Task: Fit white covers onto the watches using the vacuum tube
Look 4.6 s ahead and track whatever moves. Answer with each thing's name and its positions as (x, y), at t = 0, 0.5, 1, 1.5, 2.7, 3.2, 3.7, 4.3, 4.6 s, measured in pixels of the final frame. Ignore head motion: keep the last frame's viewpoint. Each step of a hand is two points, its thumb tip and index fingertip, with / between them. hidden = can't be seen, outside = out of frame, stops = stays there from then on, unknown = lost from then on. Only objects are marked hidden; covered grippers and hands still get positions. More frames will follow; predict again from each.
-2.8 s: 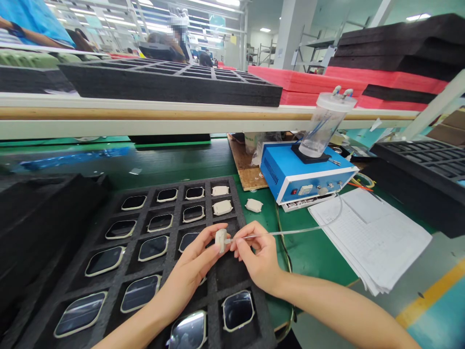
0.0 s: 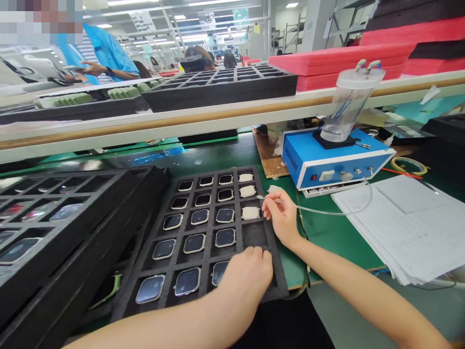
clear vacuum tube: (333, 214) (330, 214) (317, 215) (301, 213) (300, 213) (306, 214) (310, 216) (319, 214) (319, 215)
smartwatch with white cover: hidden (236, 217) (246, 215) (247, 217) (247, 218) (250, 218) (253, 217) (248, 217) (248, 218)
left hand: (257, 278)/(263, 271) (233, 226)/(245, 208) (249, 227)/(248, 210) (247, 229)/(250, 211) (249, 228)/(251, 212) unknown
right hand: (266, 200)/(268, 201) (266, 199)/(268, 202) (261, 211)/(262, 214) (261, 217)/(262, 218) (261, 217)/(261, 218) unknown

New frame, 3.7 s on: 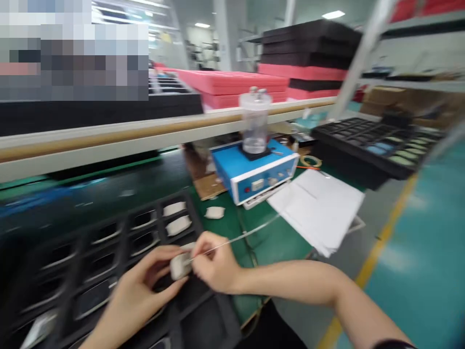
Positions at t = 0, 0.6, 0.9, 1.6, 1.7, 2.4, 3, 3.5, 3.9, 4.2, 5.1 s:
left hand: (187, 275)/(189, 256) (174, 283)/(175, 264) (175, 281)/(175, 265) (175, 281)/(176, 264) (175, 281)/(176, 264) (175, 282)/(175, 264) (174, 283)/(175, 265) (174, 282)/(175, 265) (175, 282)/(174, 265) (174, 283)/(174, 266) (175, 286)/(174, 266)

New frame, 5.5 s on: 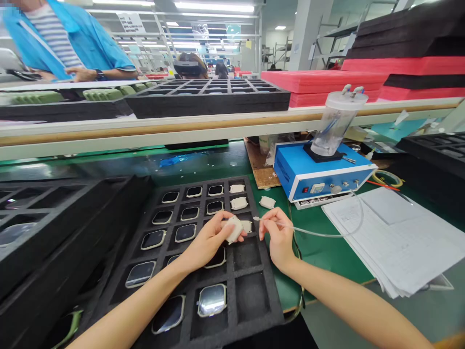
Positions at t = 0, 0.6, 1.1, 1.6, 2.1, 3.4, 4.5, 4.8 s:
clear vacuum tube: (327, 236) (330, 236) (333, 234) (333, 234) (327, 235) (291, 232) (315, 230) (316, 230)
smartwatch with white cover: (233, 230) (247, 260) stops
smartwatch with white cover: (212, 300) (212, 300) (223, 300) (214, 305) (226, 219) (241, 236) stops
left hand: (236, 223)/(241, 221) (251, 257)/(255, 253) (217, 319)/(224, 304) (211, 331)/(230, 290) (229, 229)/(231, 207) (241, 247)/(243, 228) (244, 243)/(244, 228) (243, 243)/(244, 228)
right hand: (265, 221)/(267, 224) (263, 225)/(265, 226) (261, 226)/(262, 226) (260, 227)/(262, 228) (255, 230)/(257, 232) (254, 233)/(249, 235) stops

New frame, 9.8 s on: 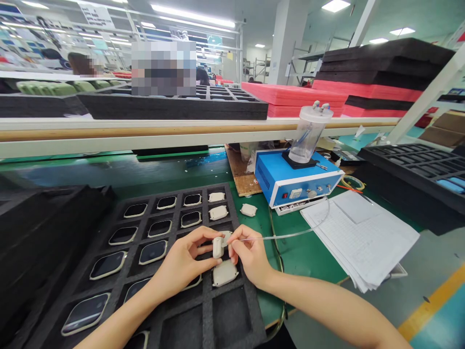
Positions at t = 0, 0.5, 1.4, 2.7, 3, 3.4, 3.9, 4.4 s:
clear vacuum tube: (294, 235) (294, 235) (294, 234) (305, 241) (303, 240) (297, 240) stops
smartwatch with white cover: (218, 247) (218, 248) (218, 247) (238, 323) (244, 322) (233, 322) stops
smartwatch with white cover: (193, 283) (193, 283) (193, 283) (193, 283) (193, 283) (192, 276) (190, 270) (214, 231)
left hand: (221, 259)/(224, 239) (221, 260)/(224, 240) (222, 258)/(223, 240) (239, 324)/(243, 315) (234, 332)/(236, 313) (178, 289)/(185, 277) (193, 283)/(196, 263) (214, 241)/(216, 217)
right hand: (232, 244)/(231, 246) (232, 243)/(231, 245) (232, 244)/(231, 246) (243, 228)/(242, 232) (241, 231)/(240, 233) (238, 233)/(237, 234) (237, 233)/(237, 235) (234, 241)/(234, 246)

